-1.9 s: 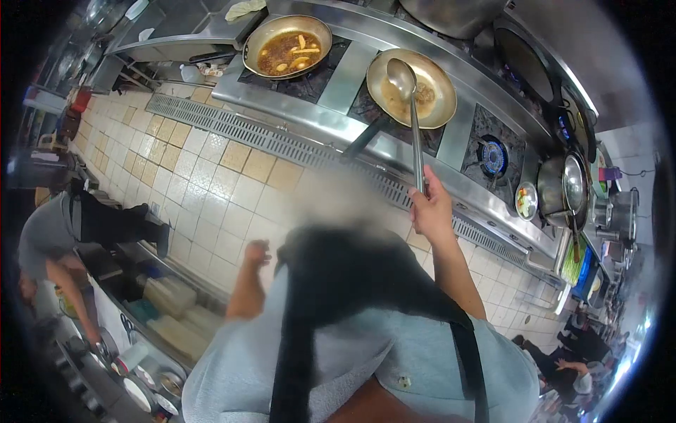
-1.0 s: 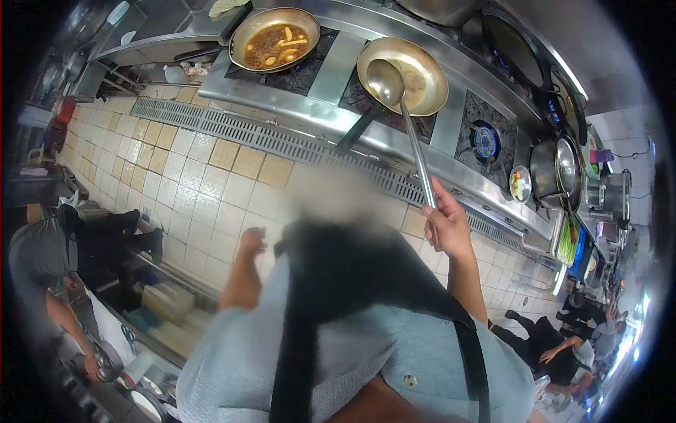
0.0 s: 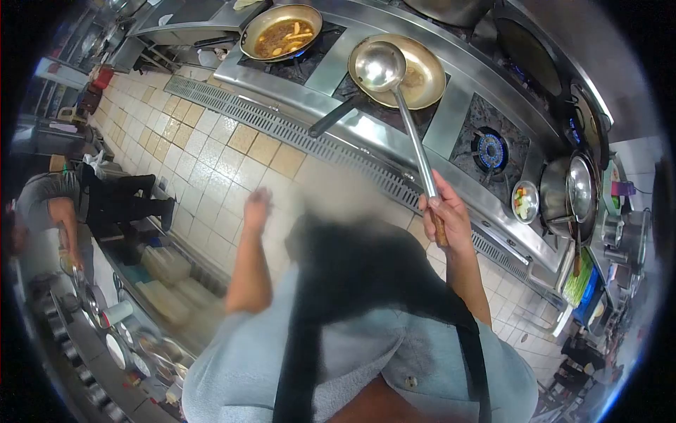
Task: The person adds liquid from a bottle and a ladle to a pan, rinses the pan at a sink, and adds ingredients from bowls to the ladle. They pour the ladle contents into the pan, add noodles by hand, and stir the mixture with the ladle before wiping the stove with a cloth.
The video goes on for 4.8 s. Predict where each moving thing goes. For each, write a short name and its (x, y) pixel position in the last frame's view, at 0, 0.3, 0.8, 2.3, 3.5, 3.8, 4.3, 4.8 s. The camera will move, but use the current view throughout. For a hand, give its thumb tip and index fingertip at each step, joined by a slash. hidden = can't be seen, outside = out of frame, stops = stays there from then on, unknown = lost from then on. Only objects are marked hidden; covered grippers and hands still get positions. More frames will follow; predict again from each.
long steel ladle: (404, 109) (409, 111) (408, 116) (461, 121) hidden hidden hidden hidden
left hand: (268, 189)/(267, 187) (310, 95)/(302, 96) (338, 79)/(329, 80) (276, 226)/(273, 236) (215, 267)/(222, 267) (185, 289)/(189, 288) (165, 308)/(168, 302) (165, 297)/(173, 291)
right hand: (435, 197)/(432, 169) (447, 211)/(443, 178) (446, 228)/(444, 195) (453, 177)/(457, 164) (267, 160)/(281, 162) (260, 144)/(269, 142) (159, 136)/(162, 134) (193, 132)/(195, 130)

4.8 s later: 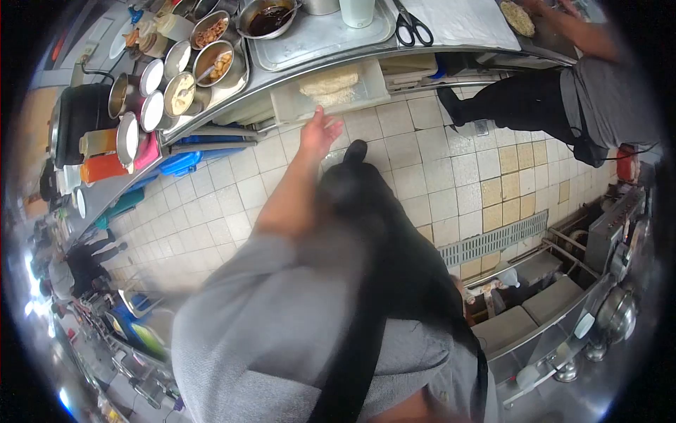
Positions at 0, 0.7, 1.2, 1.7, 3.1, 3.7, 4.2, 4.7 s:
block of dried white noodles: (330, 81) (338, 82) (343, 83) (345, 84) (469, 166) (469, 167) (468, 161) (463, 153)
block of dried white noodles: (334, 97) (334, 97) (334, 97) (334, 97) (334, 97) (351, 78) (346, 78) (344, 81)
left hand: (316, 104)/(324, 109) (322, 75)/(312, 73) (332, 72)/(318, 73) (331, 87)/(331, 86) (323, 72)/(325, 77) (326, 62)/(324, 60) (321, 78)/(319, 77) (317, 82)/(323, 83)
right hand: (441, 272)/(444, 270) (453, 266)/(449, 267) (456, 248)/(454, 247) (438, 174)/(437, 171) (502, 207)/(498, 194) (502, 206)/(498, 193) (503, 199)/(498, 187) (504, 189)/(495, 176)

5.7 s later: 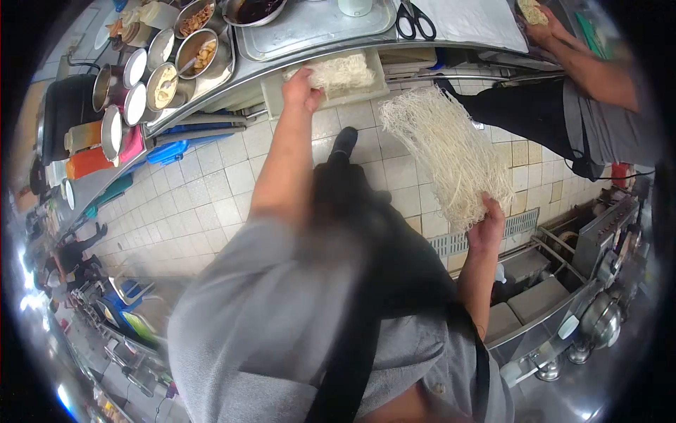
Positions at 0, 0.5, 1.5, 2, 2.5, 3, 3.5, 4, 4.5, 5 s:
block of dried white noodles: (448, 154) (421, 117) (369, 92) (321, 75) hidden hidden hidden hidden hidden hidden
block of dried white noodles: (334, 72) (317, 99) (246, 172) (220, 179) (258, 235) (290, 255) (519, 250) (388, 403) (380, 396) (380, 389)
left hand: (312, 68)/(312, 66) (288, 115)/(296, 112) (218, 211)/(232, 195) (197, 207)/(201, 187) (244, 290)/(228, 269) (351, 297)/(344, 289) (501, 163)/(501, 163) (474, 206)/(471, 200) (459, 198)/(458, 205) (495, 238)/(491, 232)
right hand: (487, 194)/(482, 180) (461, 149)/(458, 131) (388, 101)/(385, 86) (342, 71)/(340, 76) (227, 147)/(235, 160) (244, 220)/(233, 226) (514, 199)/(462, 267) outside (380, 415)/(377, 422) (375, 406)/(370, 414)

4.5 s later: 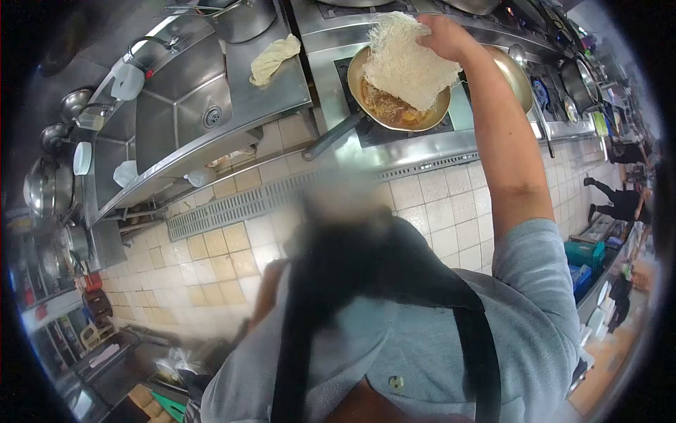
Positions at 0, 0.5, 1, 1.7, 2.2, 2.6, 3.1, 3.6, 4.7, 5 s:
block of dried white noodles: (409, 61) (401, 67) (396, 83) (398, 80) (399, 67) (389, 74) (386, 84) (382, 92) (377, 99) (375, 97)
left hand: (288, 268)/(286, 258) (235, 223)/(237, 224) (255, 234)/(257, 238) (255, 234)/(258, 237) (252, 235)/(257, 238) (256, 243)/(257, 240) (250, 234)/(254, 234) (251, 240)/(252, 238) (292, 265)/(294, 264) (287, 232)/(288, 231)
right hand: (420, 38)/(419, 20) (419, 47)/(422, 30) (412, 67)/(413, 52) (414, 63)/(409, 46) (416, 59)/(413, 48) (408, 65)/(406, 51) (407, 78)/(406, 73) (402, 93)/(399, 78) (405, 104)/(392, 95) (399, 105)/(392, 100)

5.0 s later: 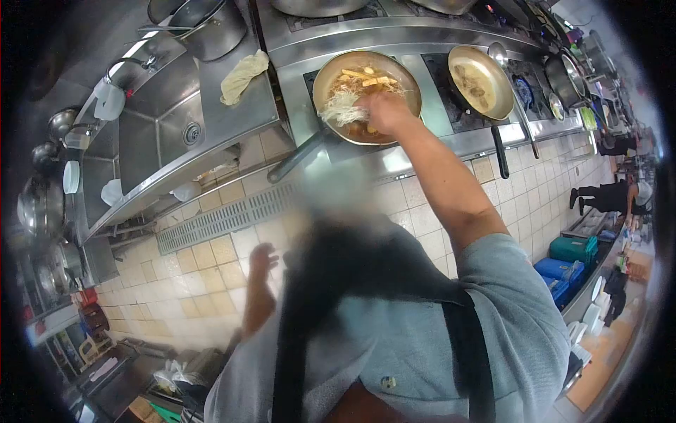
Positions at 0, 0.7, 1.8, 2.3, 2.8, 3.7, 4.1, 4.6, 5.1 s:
block of dried white noodles: (344, 107) (369, 76) (344, 105) (379, 93) (357, 87) (369, 98) (359, 88) (355, 103) (366, 111)
left hand: (267, 243)/(269, 241) (257, 251)/(263, 255) (257, 242)/(261, 242) (258, 248)/(263, 247) (276, 255)/(275, 261) (274, 255)/(276, 255) (272, 254)/(274, 254) (273, 253)/(277, 251) (291, 233)/(291, 232)
right hand: (371, 115)/(364, 109) (390, 70)/(389, 65) (366, 118)/(362, 111) (390, 77)/(389, 71) (382, 86)/(373, 79) (378, 81)/(371, 70) (379, 83)/(380, 86) (369, 117)/(362, 106) (511, 111)/(511, 110)

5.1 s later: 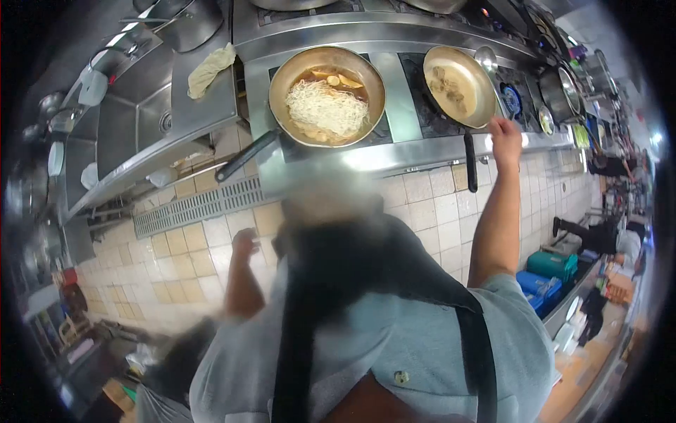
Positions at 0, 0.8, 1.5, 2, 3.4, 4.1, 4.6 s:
long steel ladle: (497, 97) (495, 99) outside outside (526, 127) (523, 146) (537, 165)
left hand: (251, 228)/(252, 226) (311, 281)/(305, 270) (329, 303)/(328, 301) (366, 297)/(365, 297) (370, 238)/(365, 234) (477, 171)/(475, 175) (457, 168)/(446, 165)
right hand: (491, 120)/(492, 118) (503, 148)/(505, 146) (564, 31)/(561, 26) outside (552, 166)/(539, 154) (534, 195)/(528, 172) (539, 235)/(539, 216)

